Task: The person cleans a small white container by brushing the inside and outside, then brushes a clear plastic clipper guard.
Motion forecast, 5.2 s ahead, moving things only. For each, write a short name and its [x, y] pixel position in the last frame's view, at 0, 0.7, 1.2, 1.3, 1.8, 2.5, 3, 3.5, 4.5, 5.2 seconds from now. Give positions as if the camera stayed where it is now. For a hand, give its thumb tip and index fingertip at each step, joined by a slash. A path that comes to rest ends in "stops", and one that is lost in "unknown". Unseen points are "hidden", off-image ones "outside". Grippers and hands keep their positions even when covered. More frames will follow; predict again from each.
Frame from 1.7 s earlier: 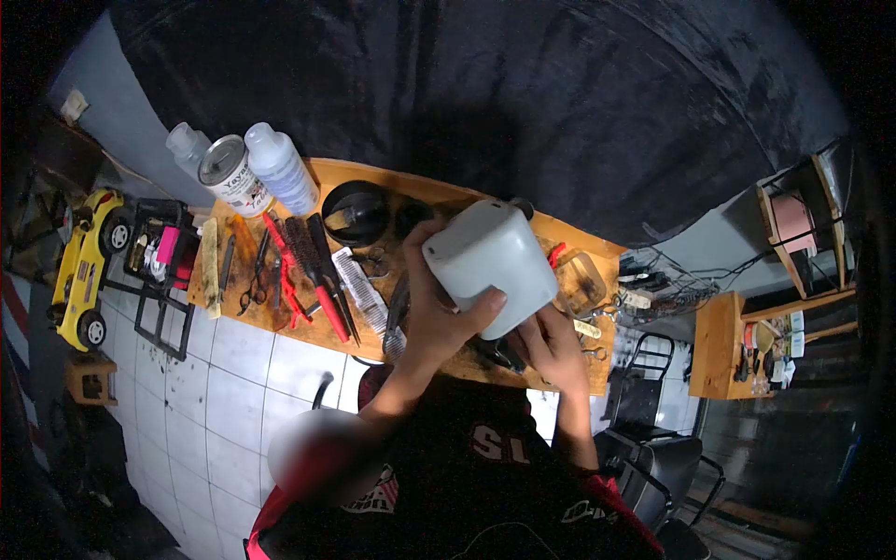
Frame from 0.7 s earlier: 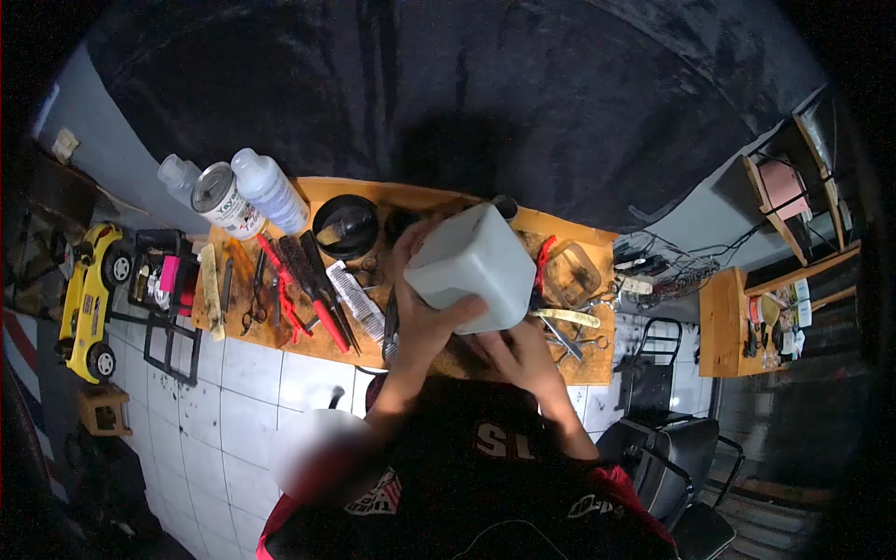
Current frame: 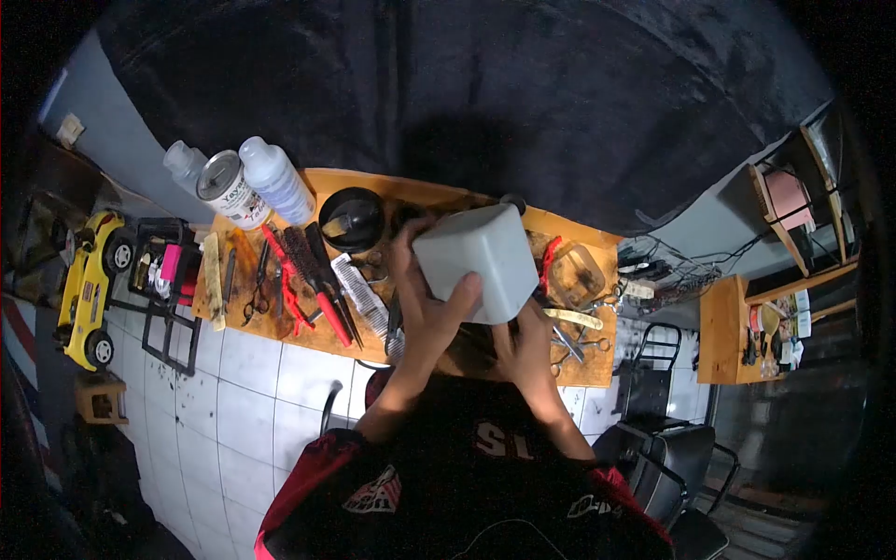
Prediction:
small white plastic container: [477, 262] [492, 266] [491, 275] [501, 267] [492, 274] [491, 265] stops
left hand: [488, 281]/[425, 219] [491, 288]/[438, 226] [481, 291]/[452, 228] [489, 290]/[457, 225] [481, 304]/[449, 226] [464, 276]/[453, 224] [457, 291]/[452, 226] [484, 276]/[451, 229] [504, 288]/[445, 225] [508, 302]/[438, 235]
right hand: [488, 314]/[494, 291] [491, 312]/[494, 293] [506, 310]/[500, 297] [501, 308]/[503, 286] [502, 320]/[501, 299] [492, 314]/[493, 292] [498, 316]/[496, 297] [493, 319]/[491, 301] [490, 316]/[487, 291] [483, 323]/[486, 298]

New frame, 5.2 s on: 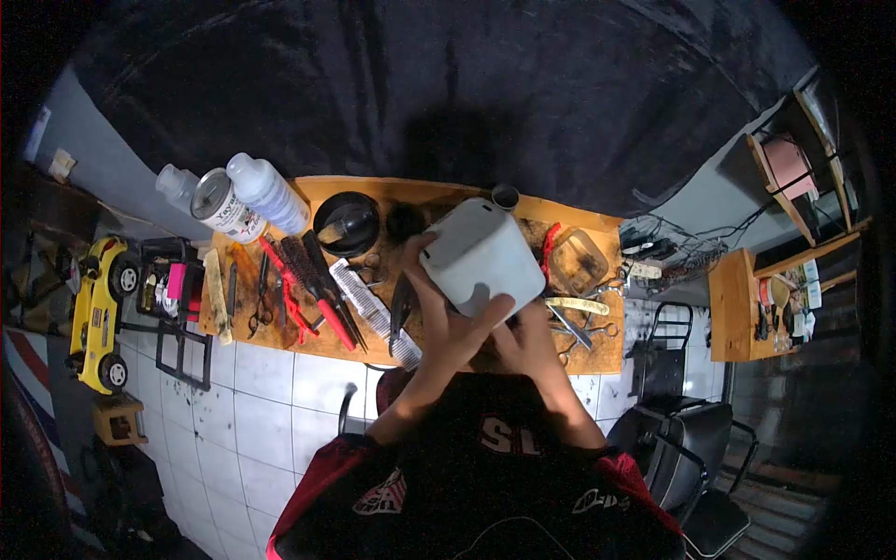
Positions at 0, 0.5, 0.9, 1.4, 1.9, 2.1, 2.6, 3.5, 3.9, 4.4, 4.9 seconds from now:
small white plastic container: [483, 260] [499, 257] [514, 263] [487, 265] [488, 279] [482, 289] [482, 268] [474, 259] [497, 254] [490, 262] [478, 272]
wooden brush with brown bristles: hidden hidden hidden hidden hidden hidden hidden [478, 338] [486, 347] [495, 358] [503, 367]
left hand: [503, 296]/[427, 234] [466, 268]/[434, 218] [467, 267]/[445, 227] [487, 293]/[433, 239] [459, 300]/[436, 244] [448, 305]/[434, 232] [493, 299]/[431, 225] [465, 279]/[434, 235] [464, 264]/[433, 217] [480, 293]/[435, 229] [458, 321]/[427, 228]
right hand: [482, 318]/[483, 292] [489, 306]/[490, 282] [507, 306]/[512, 272] [484, 329]/[485, 290] [476, 325]/[481, 289] [488, 340]/[489, 301] [482, 314]/[483, 294] [487, 310]/[474, 297] [489, 303]/[488, 280] [490, 310]/[484, 293] [489, 319]/[478, 303]

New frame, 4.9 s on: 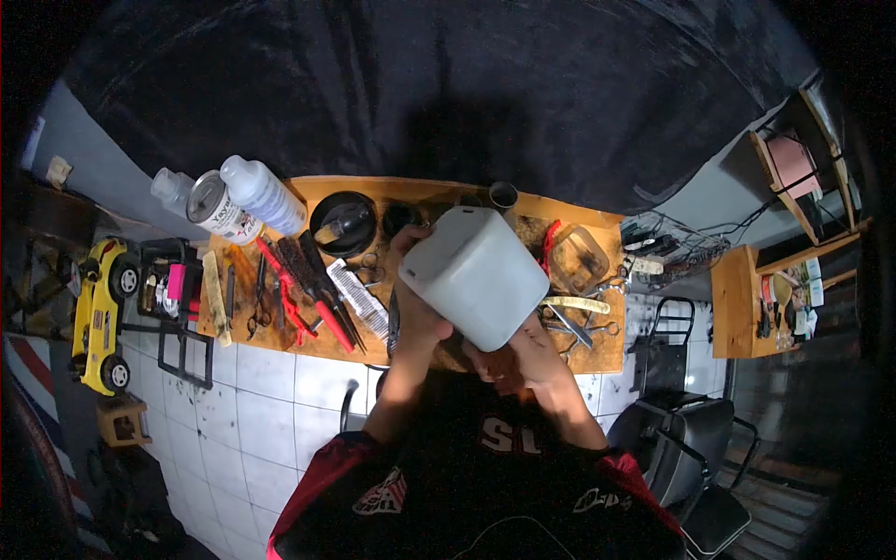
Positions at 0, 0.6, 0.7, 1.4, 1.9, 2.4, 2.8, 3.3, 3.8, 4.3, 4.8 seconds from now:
small white plastic container: [475, 276] [468, 271] [464, 278] [451, 274] [489, 266] [459, 259] [455, 264] [466, 264] [465, 271] [494, 259] [464, 263]
wooden brush with brown bristles: [501, 370] [487, 353] [499, 363] [492, 369] [495, 363] [498, 357] [500, 352] hidden hidden hidden [496, 348]
left hand: [453, 327]/[422, 229] [469, 304]/[407, 226] [445, 312]/[402, 228] [411, 320]/[391, 229] [407, 283]/[431, 221] [431, 290]/[402, 231] [446, 293]/[401, 223] [461, 310]/[401, 238] [441, 298]/[414, 230] [441, 280]/[421, 226] [466, 302]/[407, 227]
right hand: [487, 321]/[476, 304] [484, 320]/[473, 304] [484, 326]/[471, 311] [482, 325]/[463, 313] [478, 323]/[481, 296] [473, 310]/[465, 301] [495, 307]/[477, 294] [465, 330]/[465, 305] [469, 314]/[471, 291] [491, 303]/[489, 281] [484, 308]/[470, 295]

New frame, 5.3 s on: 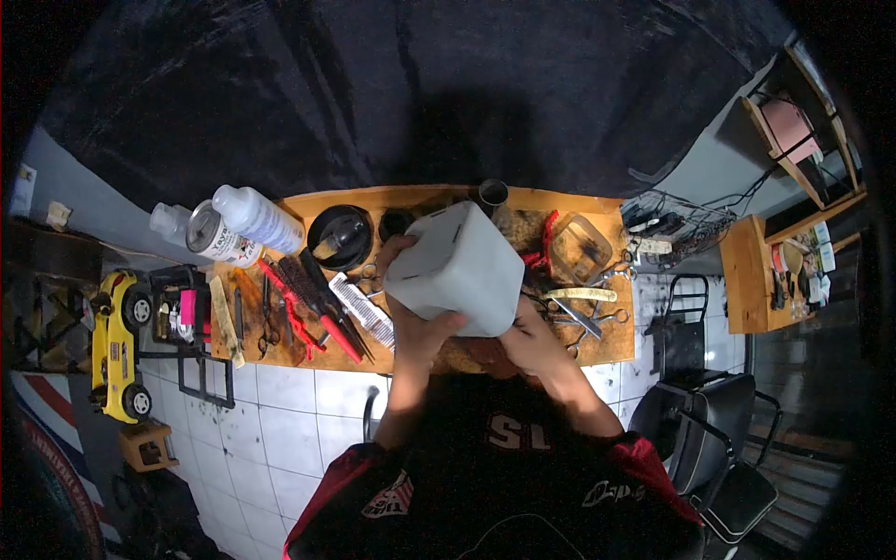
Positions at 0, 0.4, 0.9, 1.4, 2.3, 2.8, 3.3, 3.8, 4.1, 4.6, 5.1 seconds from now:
small white plastic container: [456, 269] [482, 262] [371, 238] [411, 247] [432, 237] [504, 236] [597, 307] [590, 290] [603, 293] [609, 308] [614, 312]
wooden brush with brown bristles: [491, 353] [492, 329] [492, 297] [481, 274] [510, 296] [602, 311] [649, 265] [679, 283] [665, 260] [652, 263] [654, 286]
left hand: [462, 315]/[402, 230] [441, 299]/[421, 235] [336, 263]/[347, 231] [389, 272]/[369, 228] [419, 266]/[387, 219] [493, 251]/[461, 219] [584, 307]/[572, 270] [585, 288]/[565, 270] [586, 319]/[575, 275] [581, 308]/[594, 255] [586, 304]/[606, 256]
right hand: [481, 312]/[467, 288] [492, 308]/[489, 276] [521, 288]/[482, 284] [447, 295]/[444, 270] [521, 299]/[506, 264] [594, 322]/[588, 295] [662, 296]/[660, 263] [683, 311]/[687, 267] [668, 277]/[672, 240] [655, 302]/[663, 265] [663, 315]/[670, 282]

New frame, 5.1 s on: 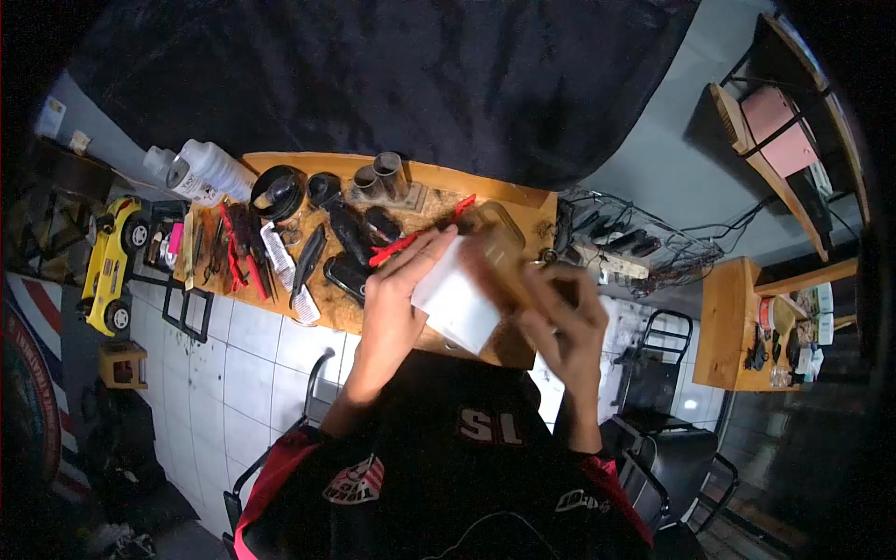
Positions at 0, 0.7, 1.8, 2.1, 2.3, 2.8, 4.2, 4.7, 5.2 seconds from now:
small white plastic container: [459, 295] [463, 289] [476, 244] [466, 247] [464, 259] [474, 247] [470, 247] [476, 261] [472, 272]
wooden brush with brown bristles: [504, 274] [525, 238] [494, 306] [472, 303] [528, 238] [539, 238] [507, 244] [537, 230] [514, 261]
left hand: [433, 281]/[451, 230] [420, 266]/[428, 254] [445, 251]/[466, 229] [390, 242]/[461, 227] [403, 244]/[474, 226] [437, 248]/[471, 230] [437, 248]/[457, 222] [462, 282]/[470, 272] [463, 309]/[471, 293]
right hand: [520, 314]/[524, 272] [528, 279]/[546, 238] [477, 339]/[503, 265] [496, 340]/[491, 297] [530, 291]/[543, 248] [537, 284]/[563, 240] [514, 294]/[530, 254] [534, 281]/[551, 243] [540, 299]/[549, 257]

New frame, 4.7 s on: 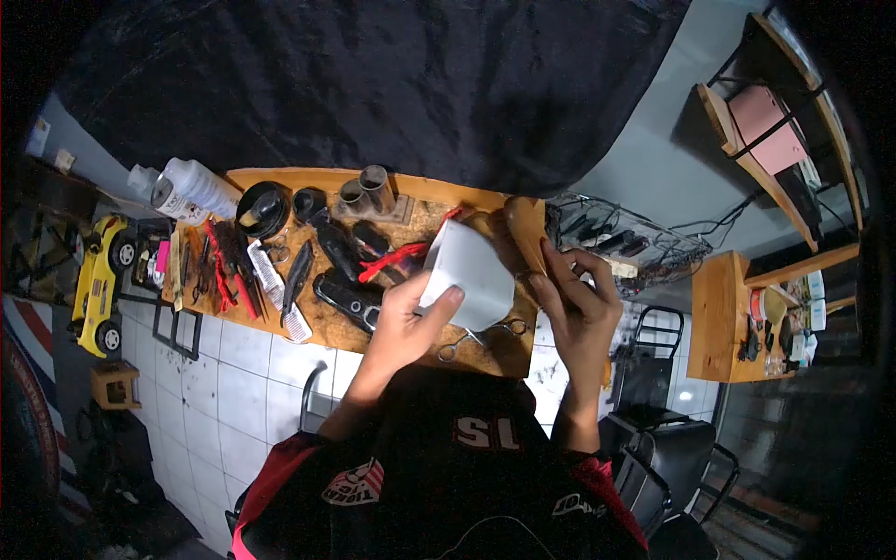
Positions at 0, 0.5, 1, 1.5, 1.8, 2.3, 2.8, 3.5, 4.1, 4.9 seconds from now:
small white plastic container: [468, 274] [464, 286] [472, 303] [455, 311] [448, 238] [467, 246] [467, 258] [439, 283] [469, 256] [488, 303]
wooden brush with brown bristles: [528, 241] [507, 275] [522, 281] [510, 261] [531, 277] [497, 311] [481, 294] [517, 286] [482, 299] [556, 282]
left hand: [455, 297]/[462, 286] [457, 323]/[464, 307] [431, 345]/[431, 345] [406, 348]/[393, 356] [380, 250]/[413, 224] [419, 260]/[440, 235] [416, 265]/[434, 247] [377, 259]/[402, 250] [446, 315]/[444, 297] [439, 348]/[440, 339]
right hand: [527, 292]/[543, 254] [534, 311]/[542, 269] [550, 305]/[548, 271] [530, 280]/[520, 268] [533, 304]/[550, 267] [501, 346]/[525, 305] [493, 340]/[511, 291] [513, 326]/[534, 290] [497, 337]/[512, 292] [571, 297]/[567, 271]

